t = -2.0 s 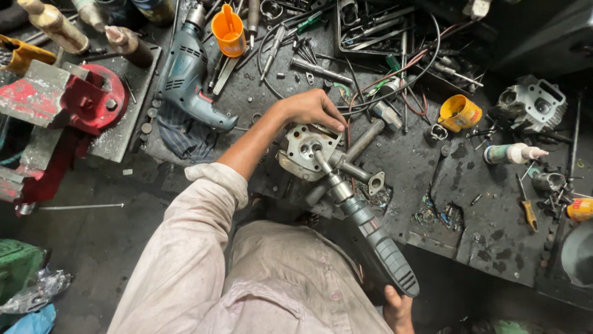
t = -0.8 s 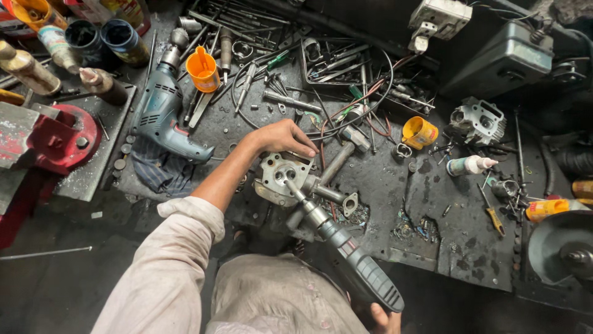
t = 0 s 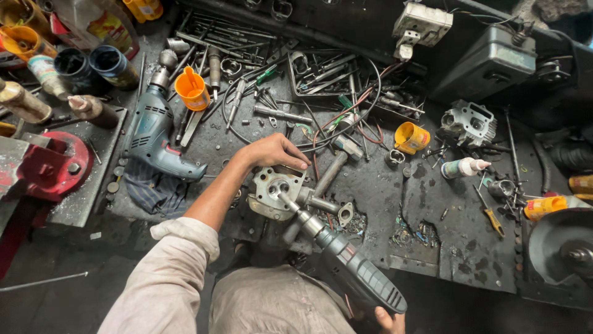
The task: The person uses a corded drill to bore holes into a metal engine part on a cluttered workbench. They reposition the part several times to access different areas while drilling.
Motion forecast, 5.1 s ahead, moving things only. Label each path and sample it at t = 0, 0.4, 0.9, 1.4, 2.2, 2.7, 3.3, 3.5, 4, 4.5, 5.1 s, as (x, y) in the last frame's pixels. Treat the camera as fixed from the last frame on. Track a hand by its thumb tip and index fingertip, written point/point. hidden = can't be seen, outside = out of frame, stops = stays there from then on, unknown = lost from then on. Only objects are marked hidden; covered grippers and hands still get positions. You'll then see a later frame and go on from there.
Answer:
dark grey corded drill: (350, 259) (353, 258) (365, 255) (364, 260) (340, 250) (338, 246) (335, 242) (339, 241) (333, 244) (322, 246) (325, 248)
left hand: (303, 169)/(306, 163) (303, 168)/(306, 162) (304, 167)/(306, 161) (305, 159)/(304, 155) (245, 158)/(267, 154) (245, 148)/(274, 148) (241, 149)/(274, 146) stops
right hand: (375, 307)/(376, 279) (380, 307)/(383, 281) (387, 303)/(392, 276) (386, 316)/(389, 289) (359, 304)/(363, 277) (354, 301)/(364, 266) (348, 294)/(362, 263) (350, 294)/(364, 262) (341, 296)/(356, 261) (333, 301)/(351, 262) (334, 300)/(353, 264)

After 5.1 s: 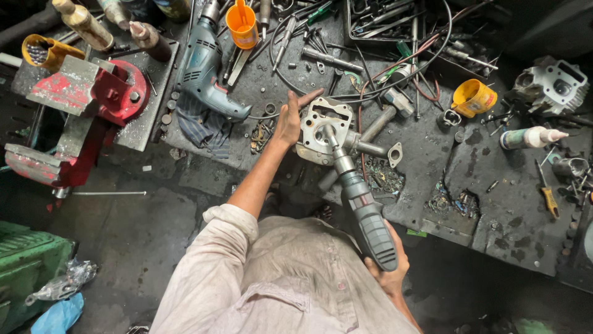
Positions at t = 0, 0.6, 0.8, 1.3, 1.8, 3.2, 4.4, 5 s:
dark grey corded drill: (362, 204) (364, 199) (357, 201) (357, 199) (363, 196) (353, 199) (373, 195) (373, 197)
left hand: (288, 93)/(321, 92) (289, 91)/(321, 92) (289, 91)/(320, 91) (288, 91)/(321, 90) (288, 90)/(321, 90) (285, 92)/(318, 90) (303, 92)/(313, 91) (308, 72)/(332, 92)
right hand: (365, 253)/(388, 223) (363, 247)/(388, 219) (357, 249)/(383, 218) (358, 247)/(382, 215) (361, 244)/(386, 213) (356, 248)/(378, 211) (374, 247)/(392, 214) (376, 251)/(394, 219)

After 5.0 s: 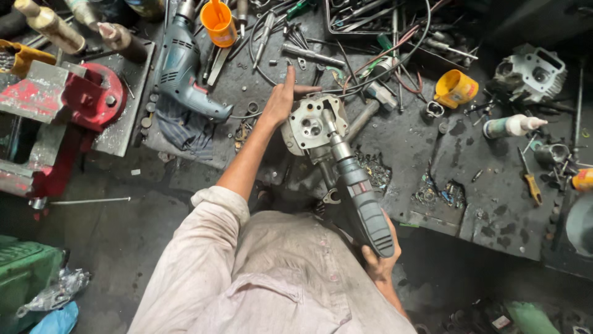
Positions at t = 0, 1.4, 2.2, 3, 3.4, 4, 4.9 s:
dark grey corded drill: (361, 192) (356, 194) (351, 192) (348, 190) (348, 185) stops
left hand: (290, 68)/(316, 88) (317, 91)/(319, 93) (316, 91)/(318, 91) (315, 89)/(318, 89) (316, 88)/(319, 87) (322, 88)/(328, 88) (272, 105)/(278, 103)
right hand: (365, 246)/(383, 213) (355, 245)/(376, 212) (350, 241)/(372, 208) (346, 241)/(371, 206) (348, 235)/(370, 201) (350, 234)/(371, 201) (356, 233)/(372, 201)

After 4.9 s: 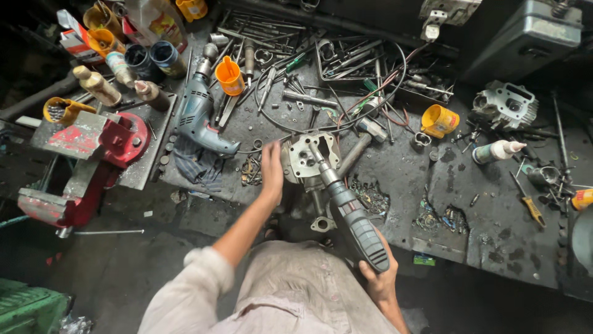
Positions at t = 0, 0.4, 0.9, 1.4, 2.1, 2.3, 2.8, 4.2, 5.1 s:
dark grey corded drill: (351, 212) (348, 213) (348, 213) (369, 215) (359, 226) (352, 226) (354, 230) (347, 223) (346, 223)
left hand: (275, 142)/(281, 141) (307, 185)/(300, 180) (301, 185)/(300, 186) (305, 190)/(295, 176) (302, 191)/(292, 178) (301, 188)/(290, 176) (302, 189)/(292, 178) (298, 186)/(287, 175) (298, 185)/(287, 175)
right hand: (359, 261)/(373, 228) (359, 263)/(371, 231) (357, 264)/(373, 231) (371, 268)/(392, 241) (366, 281)/(381, 247) (358, 279)/(377, 246) (362, 284)/(382, 251) (353, 273)/(374, 238) (351, 272)/(372, 236)

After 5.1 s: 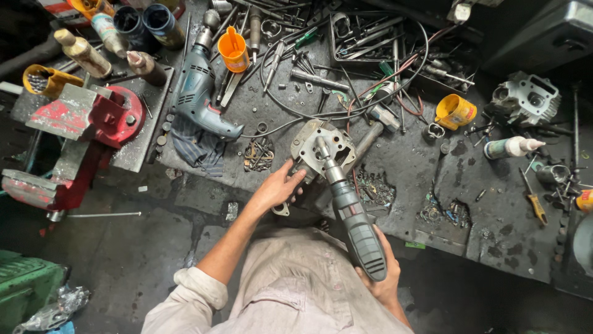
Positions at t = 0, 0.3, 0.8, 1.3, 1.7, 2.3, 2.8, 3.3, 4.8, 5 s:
dark grey corded drill: (352, 214) (353, 213) (351, 213) (352, 213) (365, 208) (360, 187) (386, 156) (407, 188) (366, 154) (353, 118)
metal cylinder head with intake pipe: (322, 148) (323, 148) (322, 148) (321, 147) (325, 148) (328, 153) (330, 154) (321, 160) stops
left hand: (304, 173)/(292, 160) (304, 173)/(290, 160) (304, 173)/(291, 160) (303, 171)/(291, 158) (307, 174)/(295, 158) (330, 194)/(309, 178) (330, 196)/(306, 175) (282, 152)/(274, 128) (289, 140)/(295, 123) (289, 141)/(293, 125)
right hand: (355, 264)/(378, 229) (353, 264)/(377, 228) (352, 265)/(375, 228) (355, 266)/(377, 229) (375, 264)/(393, 227) (374, 237)/(386, 168) (407, 185)/(417, 138) (446, 218)/(440, 207) (385, 179)/(389, 145) (350, 131)/(380, 95)

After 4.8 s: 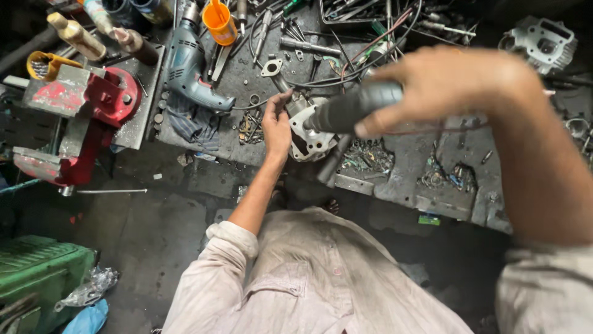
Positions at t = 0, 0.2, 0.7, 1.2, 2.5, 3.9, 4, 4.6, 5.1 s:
dark grey corded drill: (350, 109) (333, 71) (359, 161) (395, 189) (374, 200) (371, 178) (376, 170) (405, 165) (360, 197)
metal cylinder head with intake pipe: (310, 132) (314, 133) (309, 127) (300, 121) stops
left hand: (284, 112)/(288, 93) (284, 113)/(287, 96) (279, 114)/(287, 100) (296, 92)/(286, 90) (302, 77)/(296, 96) (308, 79)/(300, 100) (309, 78)/(299, 100) (308, 76)/(299, 99) (305, 77)/(295, 98)
right hand: (368, 131)/(376, 99) (329, 83)/(362, 45) (380, 205)/(376, 138) (425, 240)/(426, 203) (390, 252)/(402, 218) (382, 226)/(401, 167) (388, 218)/(407, 157) (448, 192)/(435, 186) (370, 242)/(380, 212)

